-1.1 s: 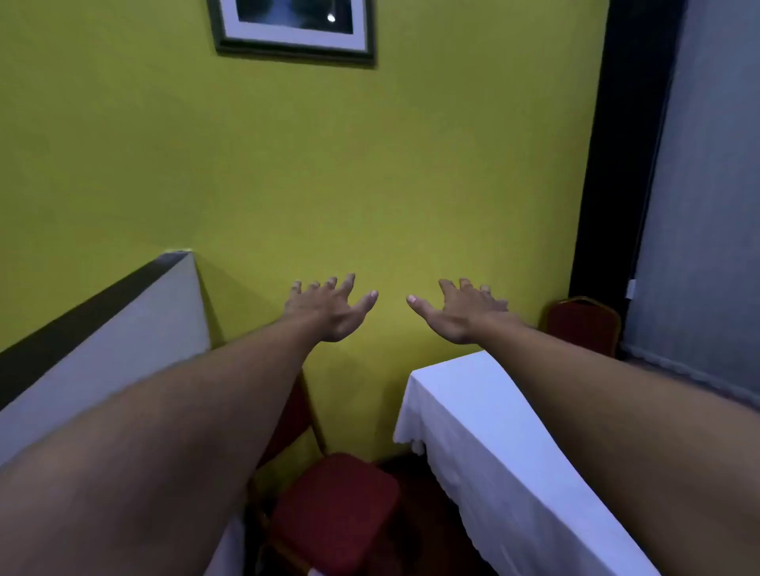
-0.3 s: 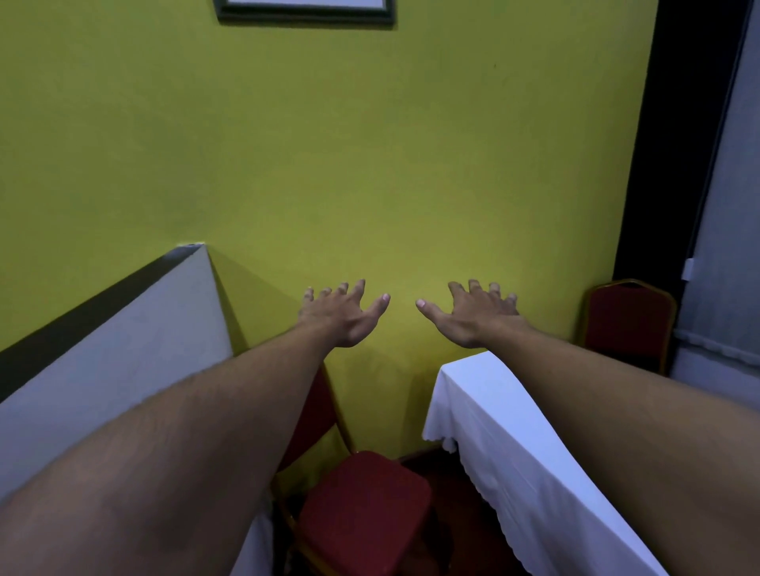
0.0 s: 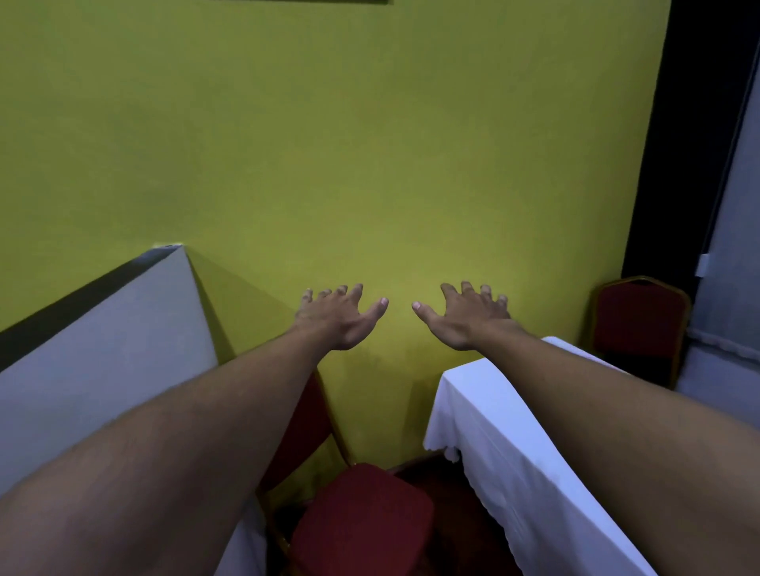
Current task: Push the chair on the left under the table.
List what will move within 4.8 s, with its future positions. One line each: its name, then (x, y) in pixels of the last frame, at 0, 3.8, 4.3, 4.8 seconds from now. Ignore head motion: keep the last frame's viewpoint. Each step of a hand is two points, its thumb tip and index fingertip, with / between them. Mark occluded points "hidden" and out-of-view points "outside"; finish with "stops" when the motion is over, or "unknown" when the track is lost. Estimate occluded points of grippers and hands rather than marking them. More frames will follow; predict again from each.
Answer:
red padded chair with gold frame: (332, 499) (350, 452) (374, 470) (396, 492)
left hand: (385, 300)/(355, 282) (286, 388)/(308, 393) (301, 408)/(329, 410) (318, 438)/(340, 433)
right hand: (414, 303)/(447, 287) (250, 416)/(297, 404) (281, 443)/(323, 422) (307, 478)/(344, 446)

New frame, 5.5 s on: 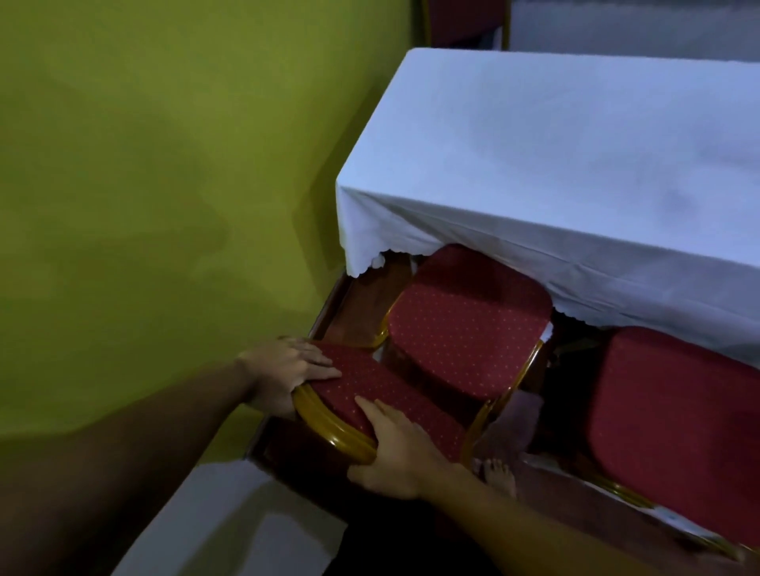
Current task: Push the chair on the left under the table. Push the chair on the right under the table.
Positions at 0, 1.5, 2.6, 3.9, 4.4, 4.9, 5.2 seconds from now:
red padded chair with gold frame: (430, 354) (446, 340) (443, 276) (440, 251) (432, 257) (459, 295) (459, 295)
left hand: (316, 412)/(343, 368) (364, 406)/(400, 368) (404, 306)/(426, 287) (412, 274)/(434, 259) (437, 228)/(436, 226) (525, 176)/(518, 144) (693, 167)/(662, 128)
right hand: (343, 475)/(358, 388) (390, 416)/(396, 376) (430, 311)/(432, 289) (439, 277)/(437, 264) (437, 236)/(457, 243) (565, 189)/(596, 168) (742, 197)/outside

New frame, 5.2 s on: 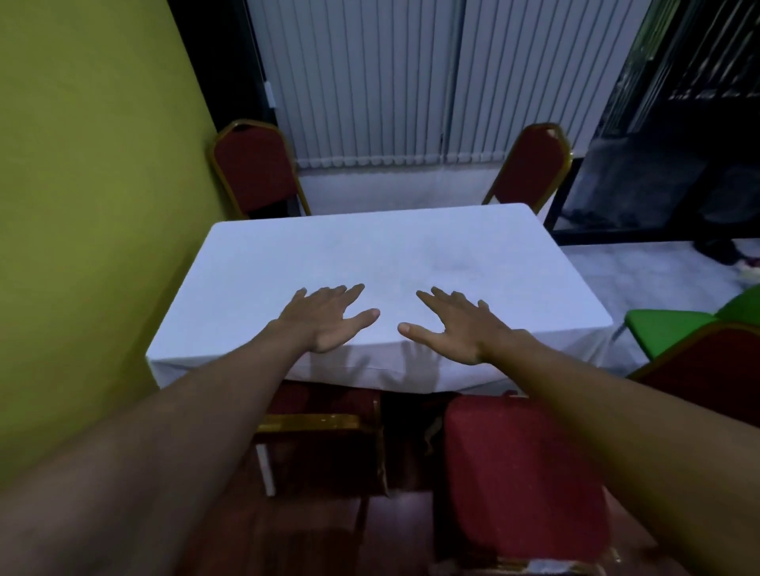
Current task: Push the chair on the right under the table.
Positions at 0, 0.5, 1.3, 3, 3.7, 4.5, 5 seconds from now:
red padded chair with gold frame: (570, 475) (570, 475) (570, 475) (554, 476) (538, 487) (517, 519) (512, 510)
left hand: (375, 309)/(361, 282) (488, 295)/(461, 272) (629, 295)/(586, 273) outside outside outside outside
right hand: (402, 324)/(418, 290) (515, 322)/(515, 278) (659, 333)/(639, 279) outside outside outside unknown

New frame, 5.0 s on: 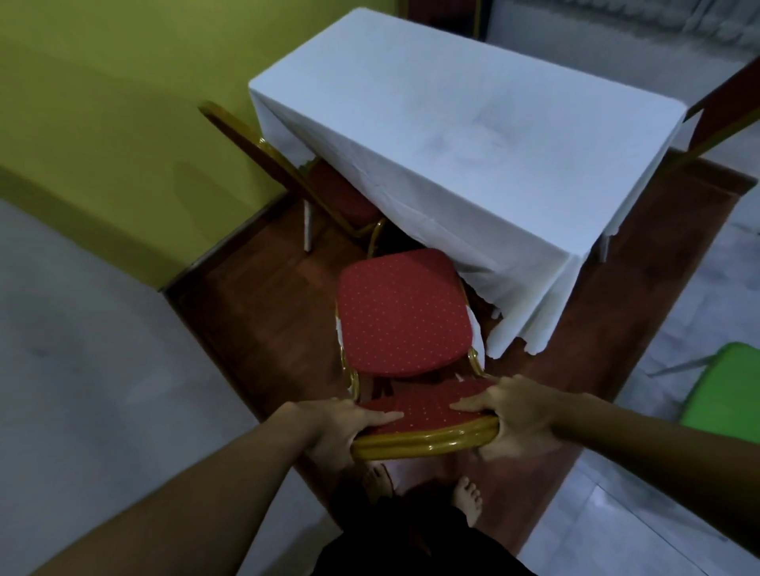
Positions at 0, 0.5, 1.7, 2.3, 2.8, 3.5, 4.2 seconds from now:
red padded chair with gold frame: (412, 359) (411, 330) (387, 243) (357, 230) (369, 212) (382, 197) (383, 194)
left hand: (357, 455)/(403, 403) (306, 362)/(360, 347) (304, 255)/(348, 251) (319, 260)/(359, 250) (323, 236)/(365, 236) (331, 211)/(375, 216) (331, 207)/(377, 212)

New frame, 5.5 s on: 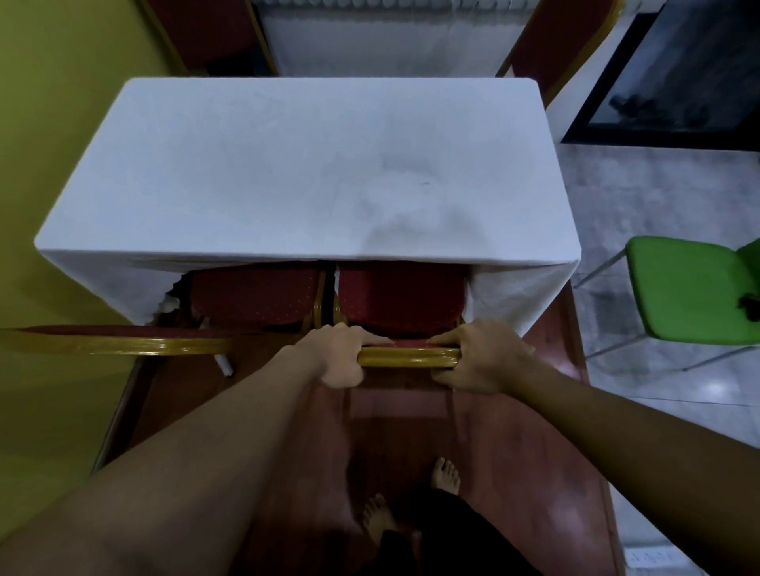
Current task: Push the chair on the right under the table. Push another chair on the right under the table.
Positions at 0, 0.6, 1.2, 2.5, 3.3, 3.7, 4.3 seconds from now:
red padded chair with gold frame: (241, 315) (241, 315) (241, 315) (196, 314) (161, 315) (140, 313) (181, 326)
left hand: (356, 370)/(398, 338) (350, 371)/(399, 340) (344, 370)/(390, 343) (68, 369)/(111, 340) (50, 357)/(114, 343) (85, 350)/(131, 319) (253, 231)/(263, 203)
right hand: (429, 369)/(418, 341) (429, 367)/(418, 348) (428, 372)/(416, 353) (132, 383)/(160, 327) (152, 358)/(132, 329) (117, 364)/(152, 325) (263, 260)/(327, 230)

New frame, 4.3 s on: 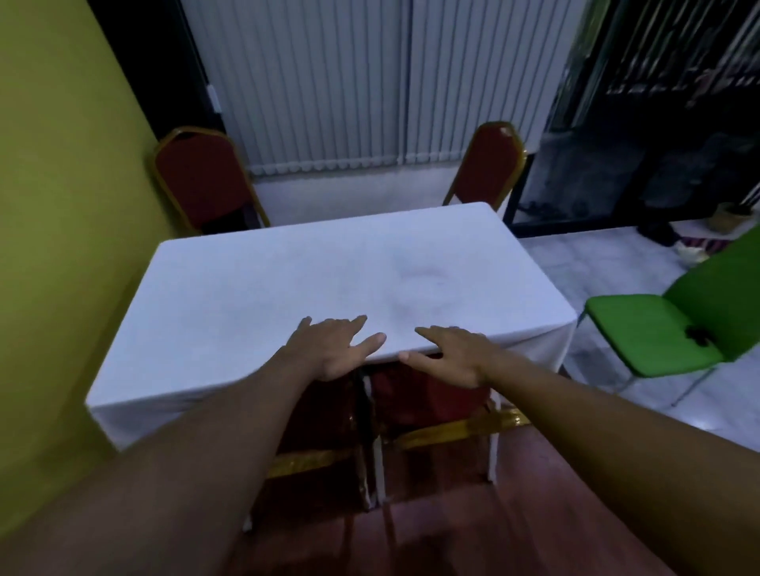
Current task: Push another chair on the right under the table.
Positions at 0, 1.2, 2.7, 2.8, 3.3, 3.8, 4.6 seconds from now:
left hand: (380, 333)/(363, 314) (602, 197)/(566, 195) (627, 124)/(581, 118) (611, 117)/(568, 112) (550, 112)/(520, 103) (526, 98)/(500, 89) (478, 79)/(454, 75)
right hand: (400, 352)/(416, 326) (631, 200)/(622, 198) (632, 141)/(616, 125) (621, 132)/(605, 116) (570, 116)/(551, 106) (542, 111)/(526, 96) (488, 94)/(473, 82)

